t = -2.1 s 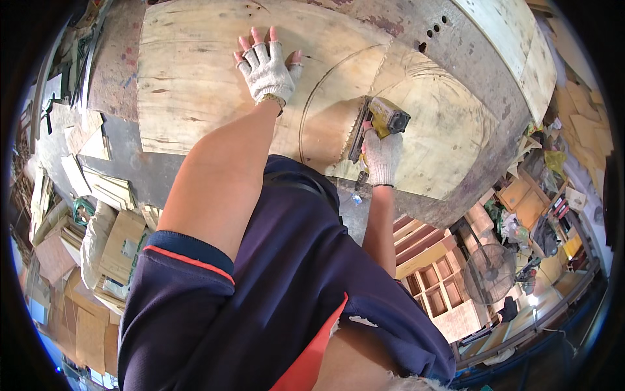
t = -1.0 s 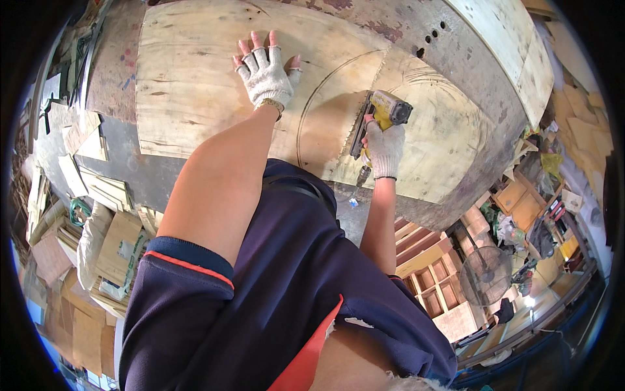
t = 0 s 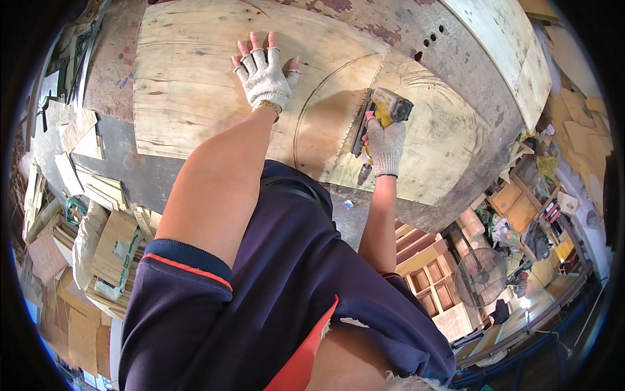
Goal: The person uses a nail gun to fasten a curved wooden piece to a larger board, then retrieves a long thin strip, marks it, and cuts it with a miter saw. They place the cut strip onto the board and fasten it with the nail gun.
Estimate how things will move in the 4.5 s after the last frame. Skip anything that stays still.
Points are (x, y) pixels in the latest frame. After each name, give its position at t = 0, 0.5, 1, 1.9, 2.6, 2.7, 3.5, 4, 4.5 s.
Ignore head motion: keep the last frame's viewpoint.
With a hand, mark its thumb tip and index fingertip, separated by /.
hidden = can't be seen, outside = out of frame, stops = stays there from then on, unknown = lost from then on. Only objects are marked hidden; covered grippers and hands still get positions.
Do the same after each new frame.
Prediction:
small yellow nail gun: (379, 117) (378, 116) (400, 78) (399, 83) (396, 81) (396, 82) (394, 84) (393, 88) (392, 91)
thin air hose: (353, 194) (354, 192) (361, 170) (359, 175) (360, 172) (361, 174) (357, 176) stops
right hand: (371, 113)/(372, 115) (372, 114)/(375, 113) (395, 66)/(397, 68) (395, 73)/(394, 75) (392, 73)/(391, 74) (391, 75)/(390, 75) (387, 79)/(385, 80) (387, 83)/(388, 82) (387, 85)/(383, 86)

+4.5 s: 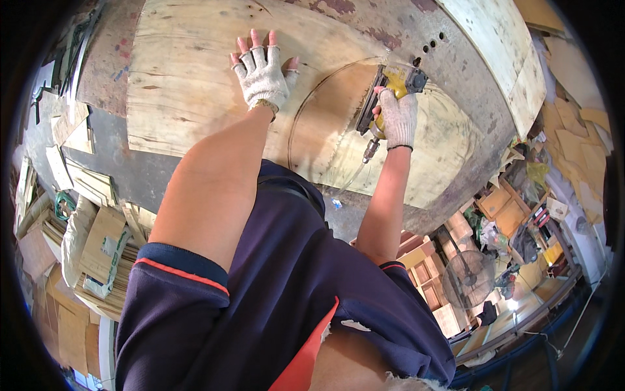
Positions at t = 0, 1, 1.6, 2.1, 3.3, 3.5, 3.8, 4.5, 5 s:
small yellow nail gun: (389, 95) (386, 98) (384, 100) (383, 102) (381, 106) stops
right hand: (384, 89)/(380, 90) (377, 93)/(381, 94) (375, 95)/(379, 96) (374, 98)/(376, 100) (375, 101)/(370, 101) (375, 102)/(370, 104) (374, 102)/(372, 105) (372, 105)/(374, 108) (372, 108)/(373, 110)

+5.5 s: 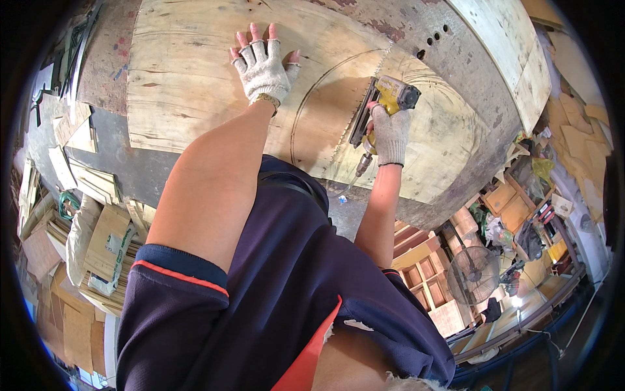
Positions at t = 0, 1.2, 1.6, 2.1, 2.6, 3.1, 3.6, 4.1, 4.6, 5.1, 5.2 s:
small yellow nail gun: (382, 107) (381, 107) (381, 128) (338, 190) (215, 212) (162, 240) (136, 230) (143, 225) (122, 194) (141, 93) (141, 77)
thin air hose: (348, 193) (349, 193) (340, 204) (286, 204) (222, 204) (194, 216) (163, 261) (157, 241) (205, 212) (235, 138) (232, 140)
right hand: (373, 104)/(374, 105) (373, 106)/(371, 109) (371, 125)/(373, 129) (324, 195)/(343, 185) (233, 232)/(223, 219) (208, 247)/(199, 240) (159, 261)/(149, 247) (147, 237)/(158, 237) (148, 146)/(155, 153) (199, 41)/(202, 64) (196, 45)/(201, 67)

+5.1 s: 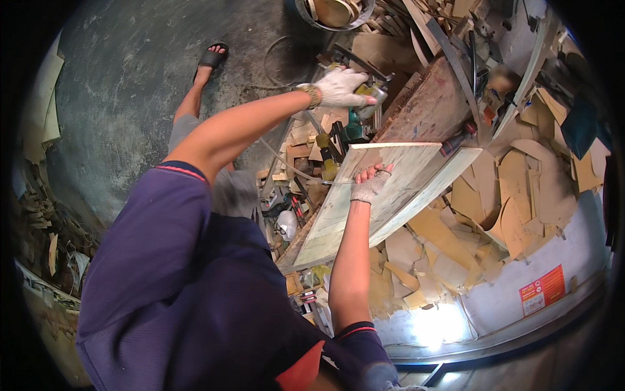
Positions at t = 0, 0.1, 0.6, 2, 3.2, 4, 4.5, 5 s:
small yellow nail gun: (359, 80) (374, 80) hidden hidden hidden hidden hidden hidden
joined plywood board with curved marks: (376, 200) (376, 200) (376, 200) (335, 230) stops
thin air hose: (298, 173) (300, 176) (278, 163) hidden (229, 191) hidden hidden hidden
left hand: (374, 104)/(360, 83) (388, 103)/(374, 83) (384, 79)/(383, 72) (337, 185)/(325, 174) (118, 224)/(121, 216) (113, 263)/(115, 255) (95, 274)/(97, 269) (79, 293)/(80, 288)
right hand: (393, 168)/(377, 166) (392, 168)/(376, 167) (381, 156)/(367, 161) (305, 253)/(305, 249) (226, 170)/(227, 162) (67, 264)/(62, 257) (49, 275)/(46, 267) (45, 260)/(45, 253)

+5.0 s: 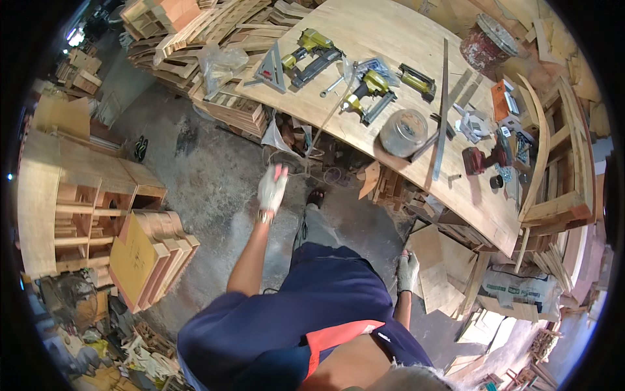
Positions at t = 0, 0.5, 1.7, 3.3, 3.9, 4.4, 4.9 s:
large yellow nail gun with long black magazine: (311, 56) (309, 61) (363, 193) outside outside outside outside
left hand: (287, 169)/(281, 169) (302, 64)/(295, 62) (356, 159)/(355, 157) unknown
right hand: (403, 253)/(401, 254) (368, 284)/(361, 291) (329, 345)/(333, 345) outside outside outside outside

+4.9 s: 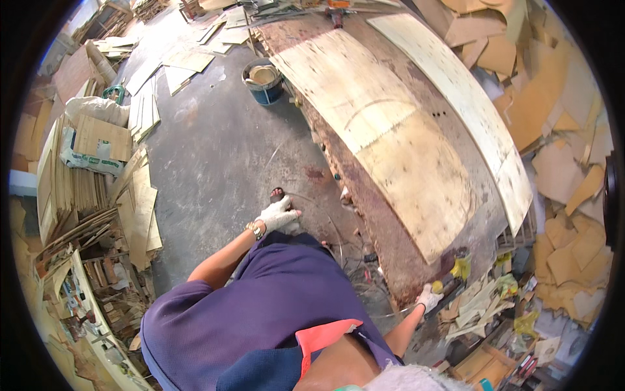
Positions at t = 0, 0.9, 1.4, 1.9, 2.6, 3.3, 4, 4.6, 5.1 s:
long thin wooden strip: outside outside outside outside outside (326, 178) (343, 157) (348, 167) (355, 179)
thin air hose: (383, 315) hidden hidden hidden hidden (357, 280) (357, 280) (357, 280) hidden
left hand: (299, 214)/(290, 200) (226, 92)/(224, 88) (217, 49)/(213, 48) outside (234, 2)/(229, 10) (243, 72)/(244, 72) (296, 93)/(307, 85) (300, 113)/(322, 96) (313, 122)/(320, 103)
right hand: (428, 284)/(439, 292) (315, 144)/(321, 142) (307, 99)/(312, 100) (269, 99)/(276, 98) (261, 71)/(269, 76) (355, 188)/(358, 178) (360, 160)/(355, 159) (387, 217)/(382, 224) (429, 266)/(427, 277)

